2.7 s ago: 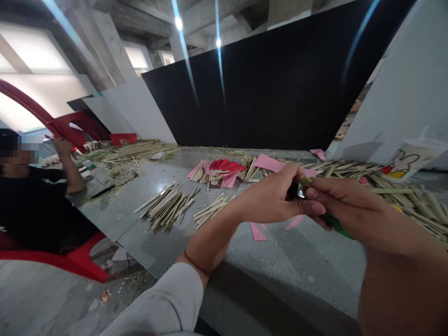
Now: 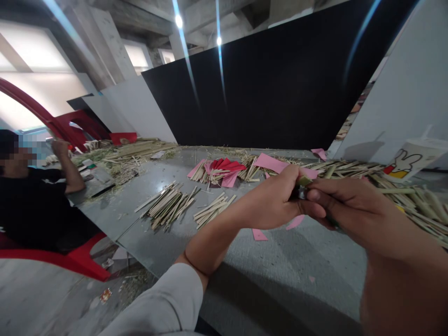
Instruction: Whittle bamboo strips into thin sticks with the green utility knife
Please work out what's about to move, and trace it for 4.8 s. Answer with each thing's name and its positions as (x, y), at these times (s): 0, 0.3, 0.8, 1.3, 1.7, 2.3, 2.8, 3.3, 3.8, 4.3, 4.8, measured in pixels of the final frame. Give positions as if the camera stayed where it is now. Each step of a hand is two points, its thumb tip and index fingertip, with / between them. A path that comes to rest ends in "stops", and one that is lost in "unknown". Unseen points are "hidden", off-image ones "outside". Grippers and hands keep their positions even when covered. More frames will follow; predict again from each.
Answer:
green utility knife: (328, 217) (331, 222) (331, 221) (326, 221) (328, 221) (323, 220) (323, 217) (325, 217) (319, 217) (323, 220) (323, 219)
left hand: (336, 214)/(298, 191) (340, 225)/(299, 191) (338, 218)/(300, 192) (326, 215)/(298, 191) (325, 214)/(302, 191) (311, 208)/(301, 189) (315, 205)/(299, 186) (321, 200)/(296, 183) (314, 208)/(295, 186) (319, 212)/(299, 189) (324, 210)/(296, 187)
right hand: (298, 192)/(319, 218) (298, 202)/(328, 227) (298, 199)/(325, 226) (295, 200)/(323, 224) (301, 194)/(321, 224) (296, 194)/(318, 221) (294, 191)/(313, 219) (297, 186)/(314, 216) (292, 194)/(311, 219) (288, 202)/(315, 221) (292, 195)/(314, 220)

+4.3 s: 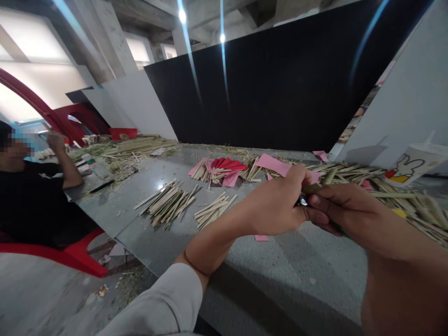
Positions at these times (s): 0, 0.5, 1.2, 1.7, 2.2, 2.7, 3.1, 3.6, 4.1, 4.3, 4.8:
short green bamboo strip: (309, 188) (310, 185) (307, 183) (305, 180) (308, 185) (302, 179) (308, 182) (308, 183) (308, 180) (305, 178) (310, 184)
left hand: (328, 215)/(307, 191) (335, 213)/(304, 189) (328, 217)/(299, 187) (321, 211)/(296, 186) (332, 217)/(303, 191) (322, 208)/(296, 183) (321, 210)/(303, 189) (332, 221)/(301, 186) (332, 209)/(301, 184) (331, 205)/(296, 182) (336, 214)/(300, 187)
right hand: (296, 204)/(323, 224) (302, 197)/(321, 223) (295, 202)/(324, 224) (300, 191)/(317, 219) (297, 198)/(322, 226) (292, 193)/(314, 217) (298, 197)/(320, 221) (295, 199)/(321, 226) (302, 193)/(322, 224) (304, 186)/(319, 218) (306, 189)/(324, 223)

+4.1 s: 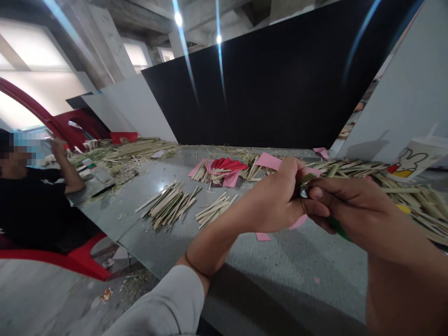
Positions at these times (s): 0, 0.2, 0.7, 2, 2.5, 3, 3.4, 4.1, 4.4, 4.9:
green utility knife: (332, 220) (329, 219) (333, 219) (337, 193) (345, 200) (338, 224) (337, 223) (330, 220) (331, 220) (338, 221)
short green bamboo strip: (307, 178) (304, 176) (309, 182) (304, 177) (311, 173) (316, 182) (318, 183) (312, 178) (312, 180) (318, 179)
left hand: (332, 206)/(300, 182) (331, 203)/(295, 181) (336, 212)/(299, 186) (343, 212)/(305, 183) (310, 184)/(303, 183) (351, 224)/(305, 189) (349, 219)/(305, 190) (345, 215)/(302, 184) (343, 212)/(301, 185) (345, 211)/(301, 187)
right hand: (301, 191)/(322, 223) (303, 185)/(319, 216) (305, 187)/(325, 221) (305, 174)/(310, 180) (340, 167)/(324, 198) (307, 198)/(323, 227) (305, 200)/(325, 227) (305, 189)/(320, 221) (306, 187)/(321, 219) (313, 191)/(329, 223)

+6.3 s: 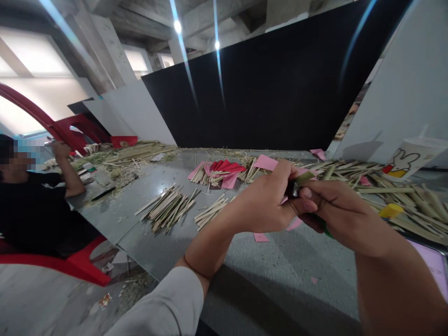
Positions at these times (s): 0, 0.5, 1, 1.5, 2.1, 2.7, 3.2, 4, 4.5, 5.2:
short green bamboo strip: (302, 178) (302, 178) (303, 179) (303, 180) (301, 179) (303, 178) (304, 180) (307, 179) (310, 183) (307, 179)
left hand: (332, 208)/(299, 183) (332, 209)/(301, 182) (327, 209)/(299, 182) (329, 213)/(299, 187) (328, 209)/(300, 183) (317, 205)/(298, 183) (333, 208)/(301, 185) (329, 201)/(296, 186) (326, 207)/(301, 188) (326, 201)/(297, 186)

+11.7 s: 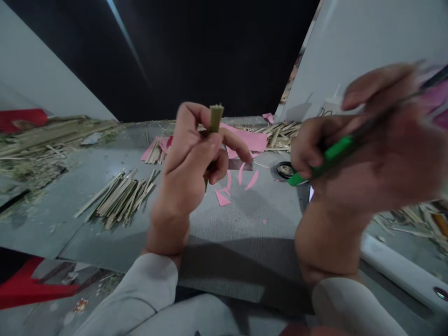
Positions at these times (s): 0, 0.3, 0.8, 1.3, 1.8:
green utility knife: (343, 147) (285, 168) (273, 180) (273, 180) (273, 176)
short green bamboo strip: (214, 123) (240, 136) (253, 150) (253, 149) (249, 147)
left hand: (224, 130)/(209, 137) (236, 146)/(237, 144) (247, 165)/(243, 157) (280, 182)/(240, 157) (281, 170)/(236, 153)
right hand: (395, 107)/(336, 149) (272, 138)/(278, 153) (248, 161)/(262, 182) (246, 160)/(266, 185) (250, 154)/(265, 179)

